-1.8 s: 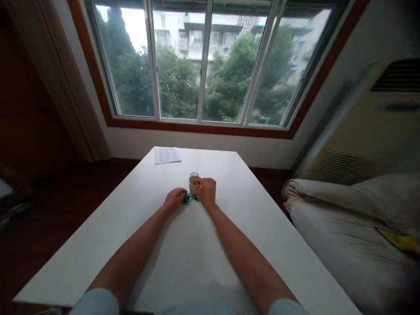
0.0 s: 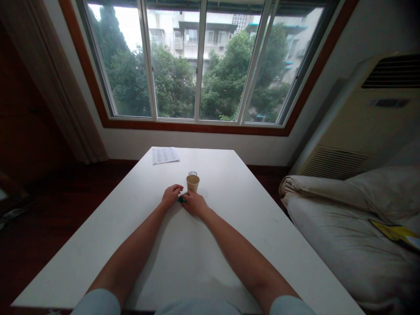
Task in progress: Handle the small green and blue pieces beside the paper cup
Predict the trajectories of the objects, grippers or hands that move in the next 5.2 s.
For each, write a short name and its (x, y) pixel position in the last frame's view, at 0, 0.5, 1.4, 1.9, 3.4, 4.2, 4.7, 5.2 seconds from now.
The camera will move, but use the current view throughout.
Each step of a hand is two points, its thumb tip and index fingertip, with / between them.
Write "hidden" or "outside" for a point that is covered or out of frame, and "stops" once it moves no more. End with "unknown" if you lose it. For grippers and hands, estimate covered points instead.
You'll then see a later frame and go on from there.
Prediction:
right hand: (183, 204)/(183, 200) (184, 202)/(183, 200) (186, 200)/(184, 200) (187, 200)/(185, 198) (189, 197)/(184, 194) (191, 194)/(186, 194) (188, 196)/(183, 197) (193, 188)/(188, 186)

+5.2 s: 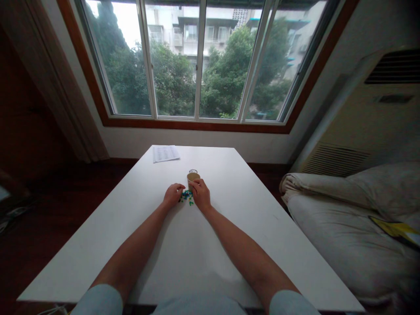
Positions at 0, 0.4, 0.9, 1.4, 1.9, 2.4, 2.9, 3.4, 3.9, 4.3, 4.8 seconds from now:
pile of small green and blue pieces: (187, 196) (188, 195) (191, 196) (191, 196) (195, 196) (196, 197) (196, 200) (194, 198) (195, 201) (195, 202) (191, 200)
left hand: (182, 189)/(186, 189) (183, 191)/(186, 189) (186, 193)/(189, 192) (188, 196)/(192, 191) (195, 206)/(199, 194) (196, 204)/(200, 196) (196, 205)/(202, 198) (194, 201)/(199, 195) (195, 204)/(201, 200) (197, 206)/(205, 202) (185, 189)/(187, 192)
right hand: (194, 186)/(189, 184) (198, 184)/(195, 178) (199, 184)/(198, 181) (202, 183)/(202, 180) (206, 181)/(206, 178) (204, 182)/(203, 180) (202, 183)/(201, 180) (201, 184)/(200, 181) (200, 184)/(198, 182) (198, 185)/(197, 182) (198, 185)/(198, 177)

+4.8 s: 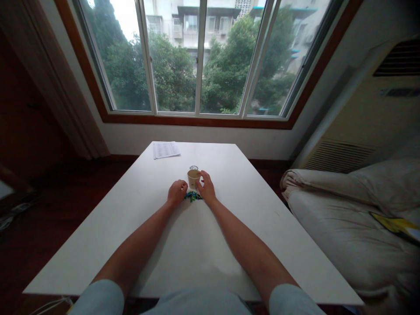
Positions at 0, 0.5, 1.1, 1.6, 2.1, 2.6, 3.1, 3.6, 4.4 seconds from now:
left hand: (186, 185)/(188, 188) (186, 188)/(189, 185) (183, 187)/(181, 189) (187, 189)/(187, 192) (186, 189)/(187, 188) (184, 187)/(185, 189) (188, 190)/(187, 190) (193, 197)/(190, 190) (193, 194)/(186, 191)
right hand: (198, 181)/(199, 173) (199, 182)/(203, 171) (210, 179)/(210, 181) (204, 190)/(204, 192) (205, 196)/(205, 194) (194, 202)/(199, 195) (193, 199)/(198, 192) (198, 195)/(200, 193) (200, 196)/(204, 190)

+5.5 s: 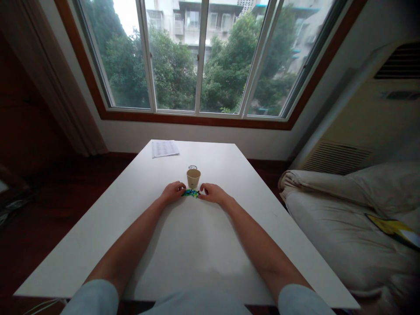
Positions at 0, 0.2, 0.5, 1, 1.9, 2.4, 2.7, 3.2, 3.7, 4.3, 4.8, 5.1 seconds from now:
right hand: (200, 197)/(202, 192) (200, 198)/(202, 192) (201, 196)/(202, 192) (203, 198)/(200, 193) (199, 194)/(200, 195) (198, 189)/(198, 189) (198, 189)/(198, 190) (199, 190)/(197, 191) (200, 188)/(199, 189) (199, 185)/(195, 179) (195, 187)/(192, 178) (195, 187)/(193, 178)

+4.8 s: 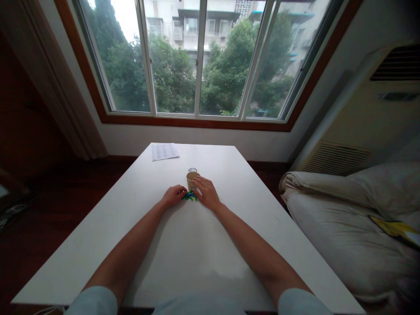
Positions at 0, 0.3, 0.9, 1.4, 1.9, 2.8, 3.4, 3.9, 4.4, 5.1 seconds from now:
right hand: (195, 190)/(191, 181) (195, 191)/(192, 182) (198, 200)/(199, 196) (202, 199)/(200, 197) (198, 196)/(198, 196) (199, 193)/(196, 193) (202, 187)/(198, 181) (195, 191)/(193, 178) (201, 192)/(201, 194) (202, 198)/(201, 197)

